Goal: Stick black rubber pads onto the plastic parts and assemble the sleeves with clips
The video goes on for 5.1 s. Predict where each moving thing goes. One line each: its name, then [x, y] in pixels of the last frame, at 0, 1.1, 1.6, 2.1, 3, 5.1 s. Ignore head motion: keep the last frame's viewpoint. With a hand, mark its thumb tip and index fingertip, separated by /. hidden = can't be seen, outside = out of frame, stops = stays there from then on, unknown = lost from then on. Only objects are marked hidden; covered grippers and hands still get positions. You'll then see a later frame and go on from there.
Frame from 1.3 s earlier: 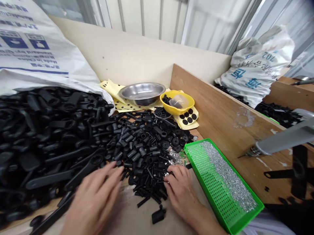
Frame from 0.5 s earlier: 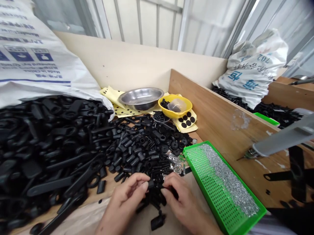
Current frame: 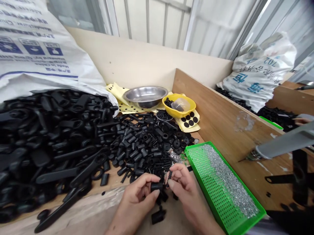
black plastic sleeve: [156, 187] [153, 187] [158, 188] [162, 191] [163, 198] [133, 198]
left hand: [157, 191]/[159, 184] [153, 193]/[158, 182] [157, 194]/[162, 183] [157, 199]/[163, 189] [158, 204]/[166, 197] [132, 209]/[134, 194]
right hand: [169, 181]/[170, 173] [165, 195]/[155, 180] [169, 187]/[164, 184] [170, 195]/[164, 193] [171, 195]/[171, 210] [193, 140]/[195, 139]

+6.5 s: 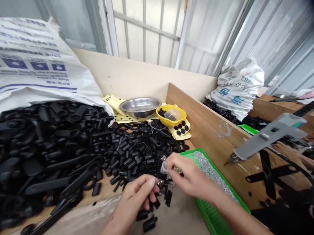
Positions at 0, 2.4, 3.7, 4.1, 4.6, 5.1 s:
left hand: [153, 179]/[157, 189] [143, 221]/[144, 203] [149, 191]/[151, 177] [141, 184]/[151, 170] [156, 187]/[155, 166] [142, 183]/[147, 163]
right hand: [172, 167]/[168, 171] [178, 216]/[171, 206] [156, 192]/[149, 194] [168, 181]/[159, 178] [163, 183]/[156, 180] [152, 175]/[147, 166]

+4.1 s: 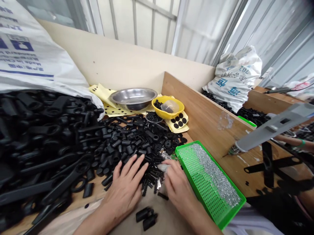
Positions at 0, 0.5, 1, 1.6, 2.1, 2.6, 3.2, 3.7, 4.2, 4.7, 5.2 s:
black plastic sleeve: hidden hidden hidden hidden hidden [138, 196] [149, 198] [148, 200] [146, 205] [147, 200] [147, 200]
left hand: [138, 180]/[148, 165] [155, 182]/[152, 162] [140, 180]/[144, 159] [59, 205]/[75, 187] [89, 191]/[99, 183] [136, 197]/[146, 189] [147, 197]/[154, 190] [144, 208]/[154, 197] [144, 199]/[150, 200] [146, 204]/[151, 199] [148, 200]/[152, 197]
right hand: [168, 177]/[158, 174] [162, 178]/[154, 175] [150, 171]/[145, 162] [138, 179]/[135, 165] [163, 194]/[163, 196] [160, 193]/[158, 193] [159, 199]/[156, 199] [156, 195]/[158, 209] [154, 205]/[156, 208] [156, 195]/[157, 209] [155, 196]/[157, 207]

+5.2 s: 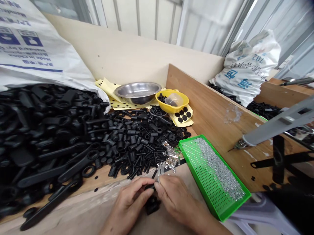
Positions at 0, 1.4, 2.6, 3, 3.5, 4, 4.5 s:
black plastic sleeve: hidden hidden [139, 169] [151, 182] [155, 199] stops
black screw: hidden [157, 170] [156, 174] [158, 183] hidden hidden hidden
left hand: [151, 188]/[155, 186] [150, 170]/[148, 169] [142, 170]/[139, 165] [154, 187]/[152, 177] [157, 203]/[164, 195] [155, 204]/[163, 197] [157, 201]/[162, 196]
right hand: [157, 185]/[160, 195] [166, 174]/[167, 181] [168, 175]/[168, 182] [170, 186]/[167, 191] [172, 195]/[170, 201] [168, 196]/[171, 209] [169, 199]/[165, 207]

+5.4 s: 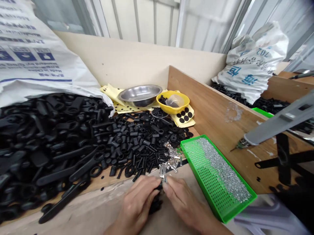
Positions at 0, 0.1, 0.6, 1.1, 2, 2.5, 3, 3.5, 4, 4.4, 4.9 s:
black plastic sleeve: hidden hidden hidden hidden hidden hidden hidden [149, 156] [149, 179] [147, 179] [147, 182]
black screw: hidden hidden [163, 189] [162, 181] [162, 181] [162, 181] [162, 181] [162, 181] hidden hidden hidden
black screw: hidden hidden hidden hidden hidden hidden [161, 160] [159, 162] [154, 177] [153, 180] hidden
left hand: [154, 191]/[162, 184] [154, 188]/[161, 181] [155, 178]/[161, 178] [124, 169]/[126, 168] [142, 174]/[145, 168] [142, 172]/[145, 162] [154, 144]/[156, 143] [149, 151]/[151, 148] [147, 175]/[149, 174] [145, 176]/[148, 175] [145, 184]/[149, 180]
right hand: [168, 185]/[165, 195] [165, 183]/[164, 194] [169, 169]/[169, 176] [168, 162]/[166, 164] [167, 161]/[165, 163] [160, 169]/[159, 175] [169, 166]/[168, 156] [170, 168]/[166, 160] [159, 178]/[158, 185] [157, 181]/[155, 187] [157, 180]/[151, 184]

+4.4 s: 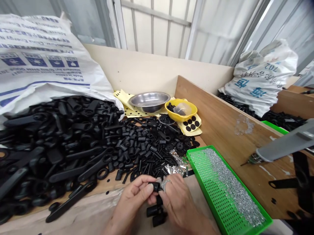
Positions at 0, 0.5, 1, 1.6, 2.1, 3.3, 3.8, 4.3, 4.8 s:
black plastic sleeve: [155, 187] [154, 190] [156, 192] [158, 195] [157, 193] stops
left hand: [154, 184]/[155, 182] [152, 191]/[156, 188] [154, 192]/[156, 190] [156, 189]/[158, 192] [156, 199]/[160, 196] [154, 192]/[157, 185] [154, 200]/[159, 190] [155, 194]/[158, 183] [156, 195]/[159, 187]
right hand: [165, 190]/[162, 197] [164, 189]/[157, 192] [167, 193]/[162, 203] [166, 193]/[164, 203] [169, 196]/[162, 191] [165, 191]/[165, 200] [166, 187]/[160, 195] [164, 186]/[162, 198] [165, 190]/[165, 200]

